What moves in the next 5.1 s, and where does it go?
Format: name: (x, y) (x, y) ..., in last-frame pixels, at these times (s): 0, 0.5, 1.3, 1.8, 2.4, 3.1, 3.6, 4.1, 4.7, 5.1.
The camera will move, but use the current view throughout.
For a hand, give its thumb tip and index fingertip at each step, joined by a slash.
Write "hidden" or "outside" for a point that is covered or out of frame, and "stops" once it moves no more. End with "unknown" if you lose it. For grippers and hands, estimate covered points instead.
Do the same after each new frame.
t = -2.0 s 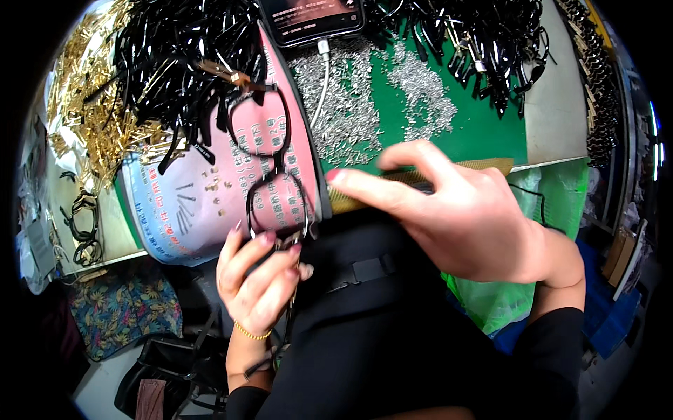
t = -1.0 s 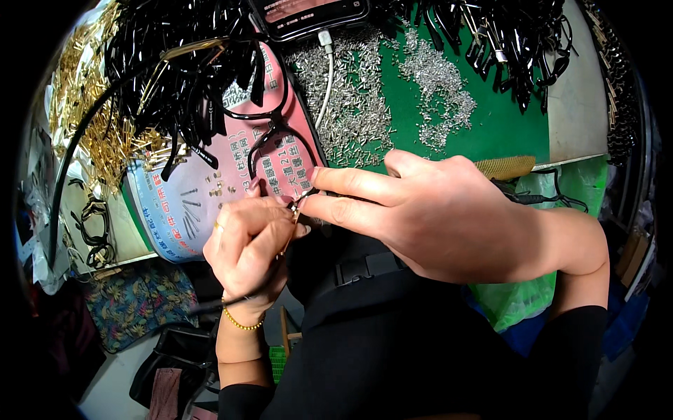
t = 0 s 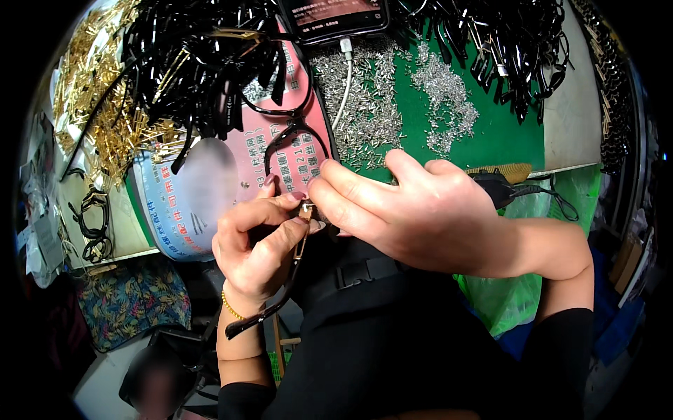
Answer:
black electric screwdriver: (486, 189) (431, 190) (480, 202) (459, 46) (529, 174) (490, 201) hidden hidden (473, 244) (481, 255)
black eyeglass frame: (294, 120) (80, 228) hidden hidden hidden hidden hidden hidden hidden hidden
black and gold temple arm: hidden hidden hidden hidden hidden (472, 202) (385, 98) (360, 125) (354, 128) (385, 138)
left hand: (312, 222)/(300, 224) (111, 197)/(114, 195) (114, 152)/(113, 160) (217, 167)/(210, 165) (356, 212)/(356, 195) (407, 225)/(421, 211) (378, 169)/(374, 132) (358, 194)/(353, 162) (348, 190)/(354, 169) (357, 192)/(357, 164)
right hand: (368, 206)/(335, 178) (416, 190)/(403, 178) (447, 209)/(442, 197) (457, 55)/(474, 49) (489, 172)/(480, 159) (442, 223)/(443, 211) (463, 182)/(439, 153) (466, 184)/(438, 159) (423, 219)/(382, 175) (428, 219)/(401, 177)

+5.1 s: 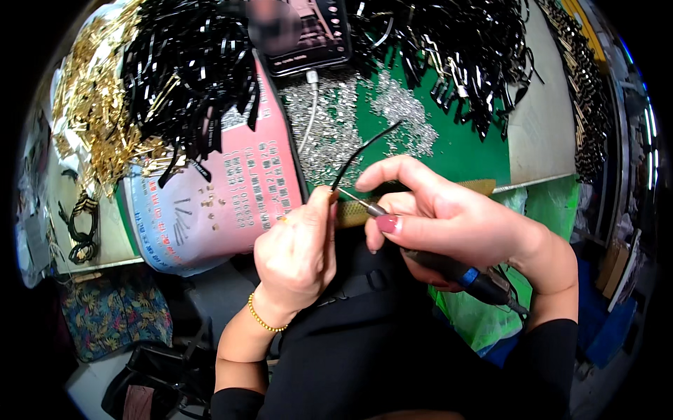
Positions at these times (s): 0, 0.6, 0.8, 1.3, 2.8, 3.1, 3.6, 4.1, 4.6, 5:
black electric screwdriver: (442, 262) (213, 98) (230, 98) (483, 213) (453, 187) (442, 196) (419, 214) (439, 258) (440, 214) (437, 166)
black and gold temple arm: (352, 157) (118, 198) (146, 107) (107, 195) (317, 201) (308, 212) (295, 199) (342, 208) hidden hidden
black and gold temple arm: hidden hidden hidden hidden (337, 135) (316, 153) (314, 138) (337, 149) (197, 171) (119, 235)
left hand: (327, 208)/(326, 182) (135, 198)/(129, 183) (146, 118)/(139, 110) (145, 177)/(139, 147) (335, 203)/(343, 172) (322, 213)/(330, 186) (313, 203)/(330, 183) (317, 211)/(320, 175) (232, 195)/(233, 169) (175, 238)/(176, 200)
right hand: (386, 228)/(366, 193) (262, 110)/(252, 95) (285, 116)/(273, 97) (437, 224)/(450, 215) (433, 202)/(415, 175) (430, 197)/(406, 173) (406, 226)/(369, 183) (388, 228)/(363, 185) (454, 79)/(481, 55) (399, 155)/(398, 133)

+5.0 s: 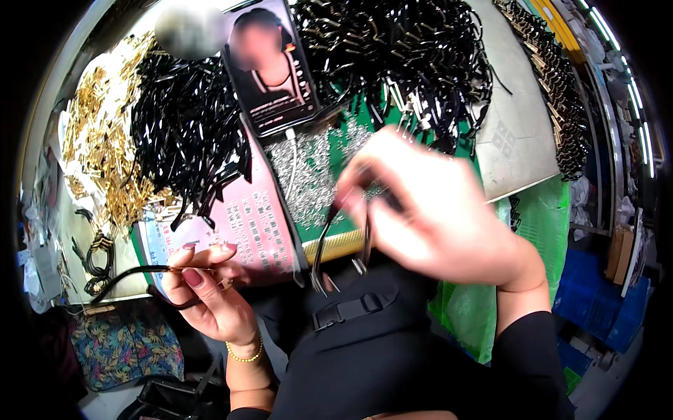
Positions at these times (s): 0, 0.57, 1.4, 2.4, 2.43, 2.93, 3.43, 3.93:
black electric screwdriver: (391, 199) (407, 214) (408, 217) (351, 234) (351, 233) (350, 232) (355, 229) (353, 226)
black eyeglass frame: (342, 236) (296, 256) (285, 261) (288, 295) (288, 293) (291, 288) (293, 289) (296, 289)
black and gold temple arm: (142, 270) (303, 169) (173, 187) (315, 216) (311, 215) (246, 195) hidden hidden
left hand: (190, 273)/(189, 242) (269, 210)/(279, 187) (222, 204)/(222, 191) (275, 233)/(283, 222) (274, 233)/(282, 222) (275, 228)/(280, 219) stops
right hand: (359, 196)/(355, 178) (400, 234)/(363, 214) (398, 235)/(352, 214) (360, 251)/(309, 239) (360, 251)/(309, 238) (358, 253)/(310, 238) (358, 247)/(309, 233) (352, 243)/(302, 226)

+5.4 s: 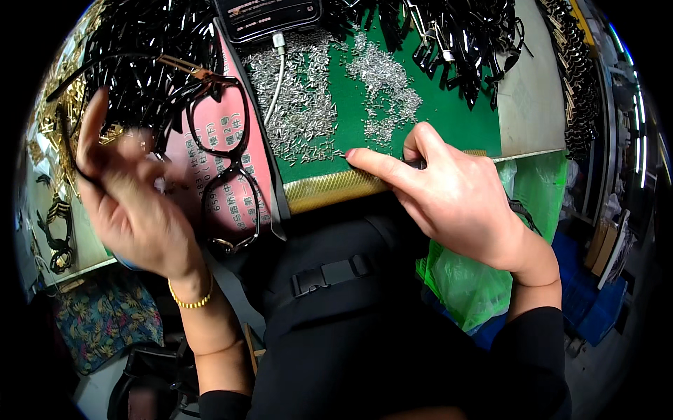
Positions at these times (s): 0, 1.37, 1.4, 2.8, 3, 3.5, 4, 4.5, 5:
black electric screwdriver: (417, 164) (453, 179) (453, 178) (445, 160) (434, 160) (443, 43) (440, 34) hidden hidden
black eyeglass frame: (229, 163) (229, 127) (229, 126) (225, 123) (226, 121) (220, 144) (64, 282) hidden hidden
black and gold temple arm: (131, 57) (90, 55) (91, 54) (80, 83) (83, 75) (88, 71) hidden hidden hidden
stack of black and gold eyeglasses: (58, 233) (58, 233) (58, 233) (58, 233) (58, 233) (58, 233) (63, 279) hidden (551, 105)
left hand: (98, 156)/(113, 100) (257, 229)/(232, 230) (257, 228)/(233, 229) (239, 215)/(236, 213) (246, 215)/(234, 220) (258, 236)/(241, 230) (64, 204)/(59, 216) unknown
right hand: (405, 181)/(365, 157) (349, 206)/(278, 198) (349, 206)/(277, 198) (324, 202)/(273, 188) (306, 201)/(274, 181) (422, 50)/(432, 37) (431, 44)/(431, 29) (468, 114)/(436, 85) (424, 81)/(419, 71)

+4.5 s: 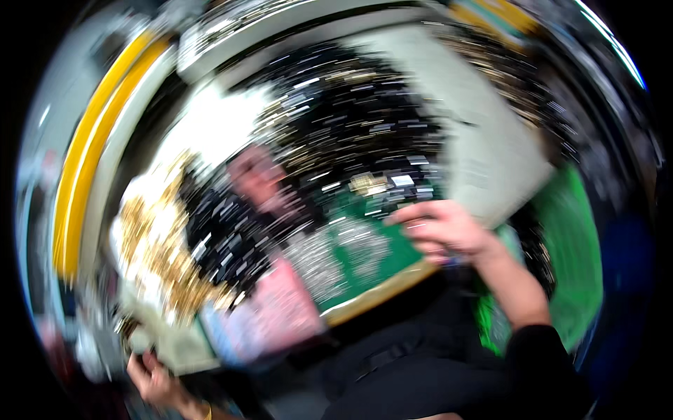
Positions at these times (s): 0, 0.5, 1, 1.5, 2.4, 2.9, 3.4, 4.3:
black electric screwdriver: hidden hidden hidden (439, 255) (378, 278) (380, 289) (412, 262) hidden
stack of black and gold eyeglasses: (131, 336) (508, 150) (511, 157) stops
black and gold temple arm: hidden hidden hidden (433, 216) (355, 285) (359, 291) (325, 277) (315, 285)
left hand: (149, 343)/(135, 340) (537, 178)/(522, 158) (449, 229)/(448, 215) (212, 286)/(203, 282) (320, 305)/(322, 292) (328, 309)/(329, 297) (337, 308)/(338, 296) (332, 313)/(334, 304)
right hand: (414, 231)/(393, 220) (386, 221)/(383, 214) (436, 215)/(433, 214) (423, 238)/(427, 232) (354, 281)/(361, 276) (358, 288)/(369, 284) (409, 278)/(386, 266) (414, 280)/(383, 273)

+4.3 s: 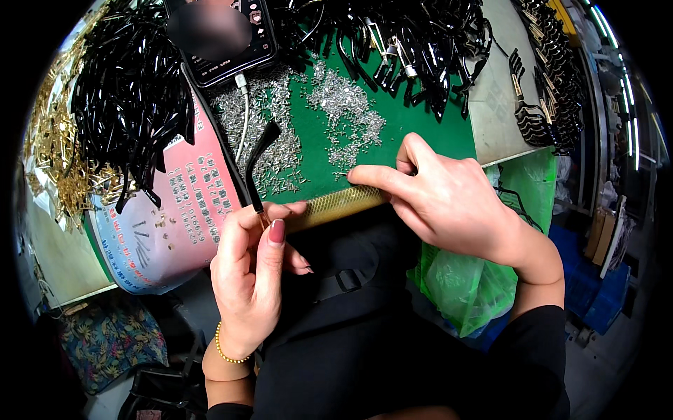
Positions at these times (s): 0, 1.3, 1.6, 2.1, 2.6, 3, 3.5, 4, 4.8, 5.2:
black electric screwdriver: hidden (252, 183) (147, 149) (277, 170) (430, 191) (415, 209) hidden hidden hidden hidden
black and gold temple arm: (250, 173) (169, 208) (102, 283) (107, 220) (204, 266) (332, 301) (231, 257) (236, 244) (232, 250) (228, 239)
black and gold temple arm: hidden hidden hidden (214, 194) (423, 179) (389, 207) (259, 163) (272, 166) (268, 167) (270, 156)
left hand: (274, 226)/(278, 210) (205, 238)/(186, 211) (106, 242)/(102, 232) (114, 213)/(103, 212) (214, 239)/(212, 226) (338, 240)/(334, 235) (275, 217)/(281, 201) (289, 216)/(296, 198) (279, 220)/(285, 200) (277, 214)/(288, 193)
right hand: (401, 196)/(362, 174) (264, 201)/(247, 169) (189, 148)/(180, 135) (237, 215)/(251, 188) (382, 203)/(389, 190) (363, 219)/(373, 208) (396, 201)/(362, 175) (393, 197)/(356, 174) (394, 198)/(357, 176) (380, 203)/(338, 177)

